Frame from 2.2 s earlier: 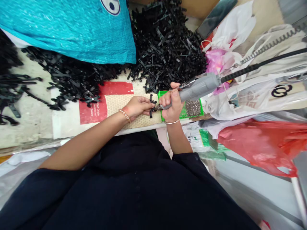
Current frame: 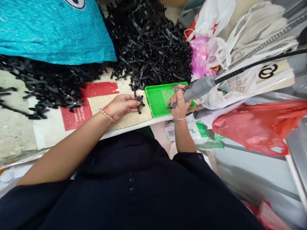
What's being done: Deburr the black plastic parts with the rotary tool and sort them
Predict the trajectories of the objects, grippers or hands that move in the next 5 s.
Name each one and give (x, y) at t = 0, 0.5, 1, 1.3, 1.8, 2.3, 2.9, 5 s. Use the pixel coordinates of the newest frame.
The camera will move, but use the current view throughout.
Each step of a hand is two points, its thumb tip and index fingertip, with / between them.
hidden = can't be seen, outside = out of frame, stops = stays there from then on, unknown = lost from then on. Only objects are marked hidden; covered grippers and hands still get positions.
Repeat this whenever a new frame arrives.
grey corded rotary tool: (194, 92) (193, 91) (192, 90) (191, 92) (172, 72) (167, 71) (167, 73) (147, 94)
black plastic cross-shaped assembly: (139, 102) (139, 102) (139, 103) (139, 102) (140, 102) (138, 101) (138, 102) outside
left hand: (143, 104)/(140, 101) (142, 106)/(141, 102) (143, 105)/(140, 102) (143, 105)/(141, 102) (144, 106)/(140, 102) (144, 106)/(141, 102) (144, 106)/(140, 102) outside
right hand: (179, 89)/(178, 88) (177, 89)/(176, 88) (177, 88)/(176, 88) (175, 90)/(175, 90) (156, 69)/(153, 68) (151, 69)/(151, 70) (149, 75)/(145, 72) (146, 91)/(146, 88)

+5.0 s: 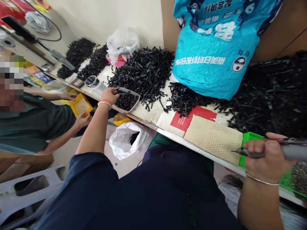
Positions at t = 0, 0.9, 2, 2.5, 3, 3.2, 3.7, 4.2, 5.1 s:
grey corded rotary tool: (290, 151) (278, 147) hidden hidden hidden hidden outside hidden hidden
flat black plastic strip: hidden hidden hidden (153, 92) (165, 99) (191, 118) (198, 122) (203, 125) hidden
black plastic arm with rounded end: hidden hidden (238, 113) (230, 115) (220, 118) (214, 120) (225, 126) (222, 127) (194, 119)
left hand: (119, 96)/(118, 91) (109, 86)/(112, 84) (152, 94)/(154, 94) (151, 92)/(154, 90) (167, 97)/(168, 93) (192, 115)/(193, 115) (202, 123)/(201, 120) (214, 129)/(212, 126) (123, 98)/(125, 97)
right hand: (270, 143)/(273, 140) (266, 143)/(275, 134) (236, 113)/(237, 110) unknown

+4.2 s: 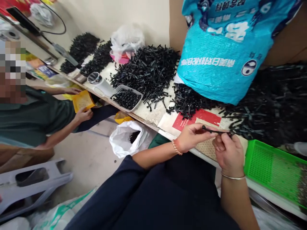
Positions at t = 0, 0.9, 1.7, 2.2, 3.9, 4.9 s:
flat black plastic strip: (207, 130) hidden hidden hidden (192, 120) (217, 128)
black plastic arm with rounded end: (227, 134) (198, 123) (195, 124) (195, 124) hidden (202, 132)
left hand: (219, 136)/(216, 132) (126, 96)/(127, 95) (132, 99)/(131, 93) (132, 99)/(131, 92) (196, 118)/(191, 120) (209, 134)/(203, 132)
right hand: (219, 133)/(219, 134) (199, 123)/(200, 123) (198, 123)/(198, 124) (197, 124)/(197, 125) unknown

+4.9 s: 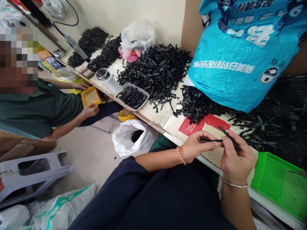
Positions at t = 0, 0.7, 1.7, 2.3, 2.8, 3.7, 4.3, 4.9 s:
flat black plastic strip: (229, 137) (219, 134) (213, 133) (212, 133) (229, 144) (221, 140) (218, 140) (216, 138)
black plastic arm with rounded end: (213, 140) (205, 137) (200, 137) (204, 136) (222, 141) (220, 139) stops
left hand: (222, 144)/(213, 140) (123, 103)/(123, 103) unknown
right hand: (224, 138)/(230, 133) (214, 133)/(218, 130) (207, 133)/(212, 129) (208, 133)/(213, 128) (228, 144)/(226, 140) (225, 147)/(222, 142) (220, 145)/(216, 142) (218, 143)/(215, 143)

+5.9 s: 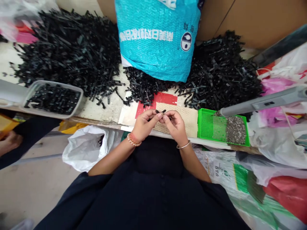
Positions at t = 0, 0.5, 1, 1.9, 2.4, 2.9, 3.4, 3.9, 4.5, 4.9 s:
flat black plastic strip: (160, 112) (107, 112) (114, 112) (140, 112) (152, 117) (155, 116) (155, 116) (155, 116) (155, 118) (157, 118)
black plastic arm with rounded end: (163, 112) (116, 115) (119, 117) (150, 118) (160, 121) (160, 118) (161, 120) (162, 123) stops
short black plastic link: hidden (126, 102) (128, 99) (147, 104) (157, 109) (155, 112) (156, 115) (159, 112) (159, 115) (162, 115)
left hand: (164, 113)/(160, 117) (109, 110)/(114, 117) (115, 112)/(118, 118) (144, 113)/(143, 116) (158, 119)/(158, 119) (157, 122)/(159, 119) unknown
right hand: (164, 116)/(165, 115) (133, 102)/(125, 100) (127, 97)/(127, 99) (146, 106)/(150, 98) (164, 111)/(165, 106) (155, 116)/(151, 109) (160, 114)/(155, 112) (160, 118)/(157, 111) (162, 120)/(159, 115) (163, 120)/(166, 110)

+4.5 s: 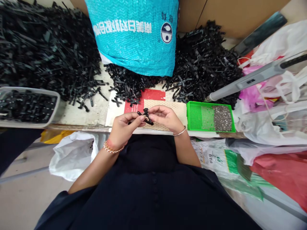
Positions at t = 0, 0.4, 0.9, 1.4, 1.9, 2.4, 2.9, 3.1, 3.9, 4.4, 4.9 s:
flat black plastic strip: (142, 116) (145, 116) (150, 122) (150, 122) (150, 120) (149, 119) (149, 118) (148, 117) (146, 115) (146, 114) (144, 113)
black plastic arm with rounded end: (148, 121) (149, 121) (152, 128) (151, 127) (151, 125) (151, 125) (151, 125) (151, 122) (149, 123) stops
short black plastic link: (146, 112) (149, 112) (150, 110) (150, 111) (150, 111) (152, 112) (151, 110) (151, 109) (149, 109) (148, 108) (146, 109)
left hand: (146, 117)/(144, 120) (148, 118)/(145, 120) (153, 123)/(151, 126) (155, 123)/(151, 127) (155, 122)/(150, 122) (155, 120)/(150, 121) (154, 118)/(149, 121) (153, 117)/(148, 119) (151, 116)/(146, 118) (150, 114)/(145, 117) (149, 115)/(143, 115)
right hand: (149, 117)/(147, 112) (150, 117)/(153, 107) (150, 116)/(151, 104) (150, 115)/(152, 105) (151, 115)/(152, 100) (152, 116)/(154, 100) (152, 113)/(153, 102) (151, 113)/(153, 102) (148, 112)/(148, 103) (147, 110)/(148, 103) (146, 110)/(146, 103)

